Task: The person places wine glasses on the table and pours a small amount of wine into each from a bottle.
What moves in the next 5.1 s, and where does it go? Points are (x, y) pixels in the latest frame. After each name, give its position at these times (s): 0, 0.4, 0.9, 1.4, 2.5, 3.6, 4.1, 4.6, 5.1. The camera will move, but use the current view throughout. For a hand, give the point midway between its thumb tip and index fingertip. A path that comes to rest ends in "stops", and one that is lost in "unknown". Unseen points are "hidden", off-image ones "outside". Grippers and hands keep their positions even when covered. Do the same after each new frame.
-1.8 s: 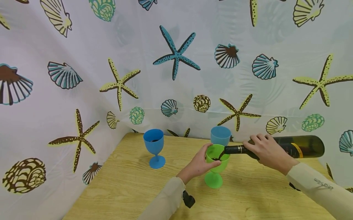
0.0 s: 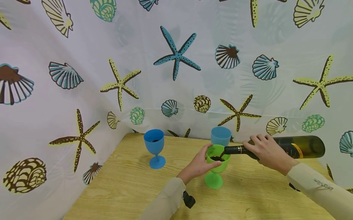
dark green wine bottle: (282, 148) (282, 150) (277, 162) (275, 164) (272, 163) (271, 158) stops
right hand: (234, 147) (233, 148) (231, 153) (231, 155) (241, 146) (250, 139) stops

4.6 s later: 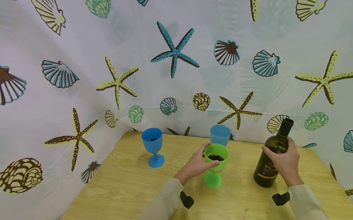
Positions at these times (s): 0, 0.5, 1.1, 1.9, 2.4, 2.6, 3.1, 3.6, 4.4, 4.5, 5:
green plastic wine glass: (216, 166) (211, 163) (203, 156) (193, 147) (190, 146) (190, 146) (186, 145) stops
left hand: (202, 146) (198, 144) (190, 138) (180, 131) (178, 130) (177, 130) (174, 129) (172, 129) (182, 125) (186, 124) (204, 126)

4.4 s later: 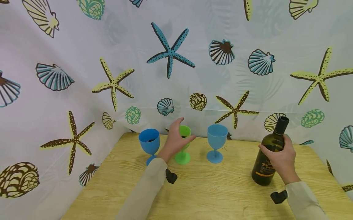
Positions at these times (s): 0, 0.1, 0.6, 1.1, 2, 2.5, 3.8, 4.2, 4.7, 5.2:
light blue plastic wine glass: (216, 144) (216, 144) (216, 144) (217, 143) (217, 144) (214, 150) (215, 160) stops
left hand: (179, 125) (183, 124) (201, 126) (204, 128) (203, 128) (201, 133) (202, 141) stops

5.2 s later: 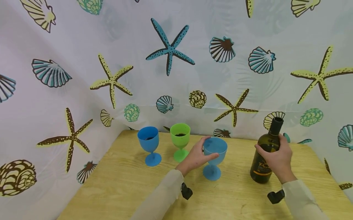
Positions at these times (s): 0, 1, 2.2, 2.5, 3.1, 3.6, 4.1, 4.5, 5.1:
dark green wine bottle: (266, 155) (264, 155) (272, 154) (273, 153) (275, 149) (276, 146) (277, 144) (278, 142) (278, 139)
right hand: (246, 136) (230, 141) (227, 146) (228, 146) (229, 143) (230, 141) (230, 141) (230, 139) (230, 137)

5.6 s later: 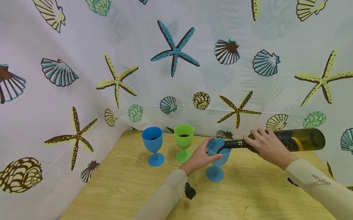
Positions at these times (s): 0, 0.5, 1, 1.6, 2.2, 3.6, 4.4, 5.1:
dark green wine bottle: (282, 141) (282, 141) (282, 140) (283, 140) (283, 139) (282, 136) (282, 134) (281, 131)
right hand: (234, 138) (234, 138) (234, 137) (234, 137) (234, 136) (233, 134) (231, 131) (230, 130)

